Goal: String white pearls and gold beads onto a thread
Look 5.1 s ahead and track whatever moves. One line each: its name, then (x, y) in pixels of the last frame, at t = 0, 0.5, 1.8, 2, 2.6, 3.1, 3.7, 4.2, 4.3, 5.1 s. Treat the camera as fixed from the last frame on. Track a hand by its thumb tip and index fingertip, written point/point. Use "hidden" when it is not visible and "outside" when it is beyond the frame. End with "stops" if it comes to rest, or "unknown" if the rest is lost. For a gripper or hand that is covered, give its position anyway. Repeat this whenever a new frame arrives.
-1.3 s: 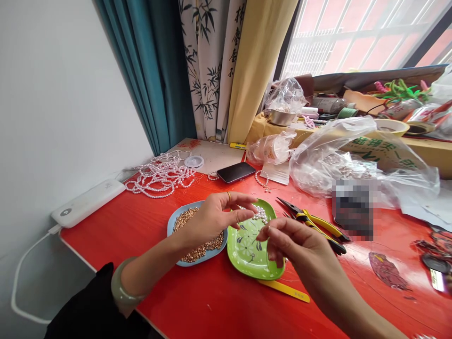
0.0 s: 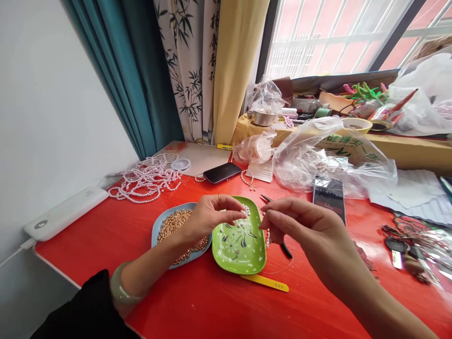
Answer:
thread strung with pearls and gold beads: (268, 237) (249, 233) (247, 221) (249, 222) (260, 241) (267, 240) (262, 233) (257, 234) (256, 233) (253, 227)
left hand: (247, 216)/(246, 215) (245, 215)/(242, 212) (247, 218)/(251, 215) (246, 217)/(249, 216) (231, 208)/(236, 208) unknown
right hand: (265, 212)/(262, 217) (247, 232)/(251, 245) (246, 223)/(239, 225) (247, 222)/(246, 234) (252, 215)/(251, 222) (265, 207)/(265, 216) (284, 195)/(285, 204) (275, 201)/(276, 209) (273, 202)/(273, 209) (266, 206)/(268, 214)

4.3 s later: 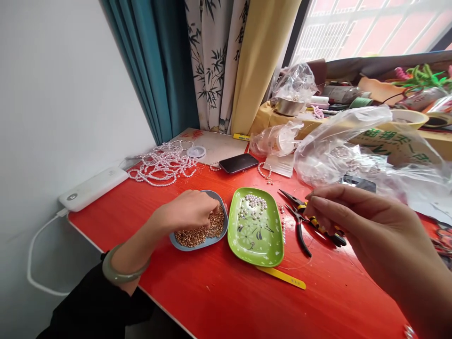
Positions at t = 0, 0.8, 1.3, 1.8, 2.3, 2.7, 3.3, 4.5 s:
thread strung with pearls and gold beads: (283, 229) (279, 222) (279, 223) (278, 222) (280, 223) (278, 220) (276, 221) (263, 234)
left hand: (206, 219)/(211, 223) (213, 218)/(219, 221) (211, 213)/(217, 219) (216, 224)/(219, 227) (216, 215)/(219, 220) (211, 225)/(215, 228) (209, 230)/(207, 238) (254, 221)/(250, 219)
right hand: (308, 198)/(305, 206) (298, 201)/(296, 211) (297, 203)/(293, 212) (292, 205)/(287, 211) (280, 211)/(278, 217) (281, 214)/(279, 220) (278, 212)/(276, 220) (262, 236)/(263, 256)

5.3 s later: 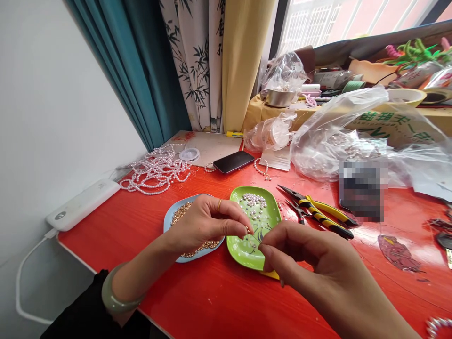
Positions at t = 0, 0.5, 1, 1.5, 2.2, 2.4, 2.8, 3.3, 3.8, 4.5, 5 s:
thread strung with pearls and gold beads: (260, 243) (251, 233) (251, 225) (255, 223) (298, 242) (302, 241) (301, 243) (256, 228) (254, 226) (258, 228) (259, 230)
gold bead: (249, 232) (248, 224) (251, 222) hidden hidden hidden hidden hidden hidden hidden hidden
left hand: (252, 232)/(249, 231) (251, 227)/(250, 224) (250, 220)/(249, 219) (228, 212)/(227, 218) (239, 216)/(240, 215) (242, 236)/(243, 230) (243, 226)/(243, 228) (253, 210)/(255, 205) (254, 212)/(254, 207) (251, 209)/(251, 204) (254, 214)/(250, 208)
right hand: (262, 246)/(264, 267) (253, 239)/(251, 253) (251, 228)/(251, 239) (254, 218)/(255, 228) (284, 198)/(281, 207) (283, 203)/(281, 208) (272, 207)/(271, 214) (253, 230)/(258, 243) (251, 230)/(256, 243) (254, 232)/(263, 246) (254, 234)/(260, 248)

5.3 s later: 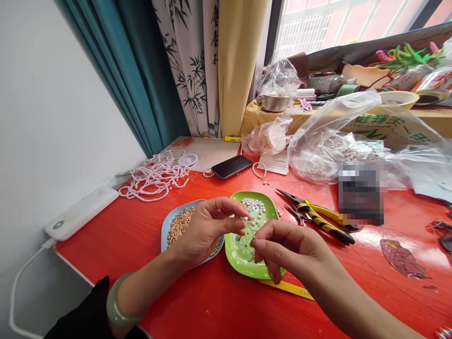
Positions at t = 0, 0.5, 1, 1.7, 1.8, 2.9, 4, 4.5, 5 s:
thread strung with pearls and gold beads: (253, 237) (251, 237) (252, 237) (251, 233) (250, 233) (278, 261) (248, 247) (248, 253) (247, 252)
gold bead: hidden hidden hidden hidden hidden hidden (240, 225) (244, 232) (246, 234)
left hand: (249, 224)/(243, 216) (249, 224)/(243, 216) (250, 224)/(245, 216) (251, 223)/(252, 224) (251, 222)/(252, 224) (200, 239)/(207, 251) (242, 222)/(245, 226) (245, 229)/(250, 235) (249, 232)/(252, 234)
right hand: (249, 242)/(255, 255) (248, 240)/(257, 256) (248, 241)/(256, 257) (246, 239)/(253, 249) (246, 239)/(252, 247) (249, 228)/(254, 239) (244, 248)/(252, 263) (247, 258)/(254, 270) (247, 253)/(255, 268)

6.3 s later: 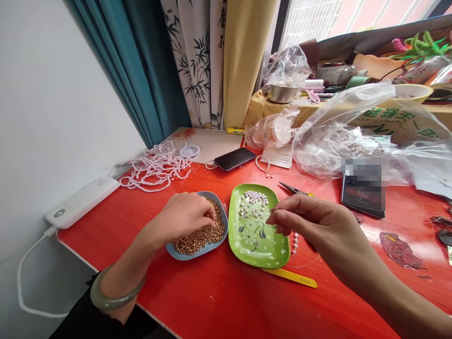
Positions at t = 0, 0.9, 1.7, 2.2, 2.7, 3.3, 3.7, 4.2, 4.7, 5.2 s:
thread strung with pearls and gold beads: (295, 243) (303, 246) (259, 234) (257, 235) (257, 233) (257, 234) (261, 240) (262, 245) stops
white pearl: hidden hidden (252, 216) (252, 217) (254, 221) (256, 230) (258, 234) stops
left hand: (215, 219)/(213, 224) (248, 207)/(247, 209) (255, 215)/(253, 212) (254, 216)/(255, 212) (257, 222)/(254, 215) (258, 233)/(254, 228) (260, 241)/(259, 235) (262, 240)/(259, 239) (264, 242)/(258, 239) (264, 242)/(256, 235)
right hand: (270, 210)/(271, 222) (274, 210)/(276, 223) (256, 237)/(262, 249) (256, 238)/(262, 249) (255, 235)/(262, 248) (252, 237)/(259, 247) (258, 233)/(258, 239) (254, 235)/(255, 244) (256, 235)/(257, 246) (256, 234)/(259, 247)

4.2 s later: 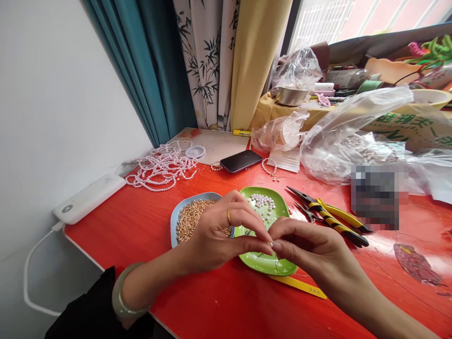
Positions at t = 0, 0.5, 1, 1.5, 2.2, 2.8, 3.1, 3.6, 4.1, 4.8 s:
thread strung with pearls and gold beads: (274, 252) (275, 253) (274, 251) (273, 250) (273, 249) (270, 242) (300, 265) (271, 237) (303, 260) (302, 267)
left hand: (275, 247)/(272, 246) (277, 250)/(271, 246) (277, 250)/(269, 242) (278, 248)/(269, 241) (279, 249)/(272, 243) (271, 233)/(272, 236) (267, 231)/(271, 232) (266, 224)/(267, 226) (216, 227)/(224, 233) (222, 224)/(225, 230)
right hand: (265, 242)/(266, 251) (268, 242)/(268, 253) (268, 240)/(270, 254) (266, 241)/(267, 253) (265, 240)/(266, 254) (265, 241)/(263, 239) (270, 229)/(262, 230) (269, 235)/(272, 248) (271, 226)/(274, 237) (268, 234)/(274, 248)

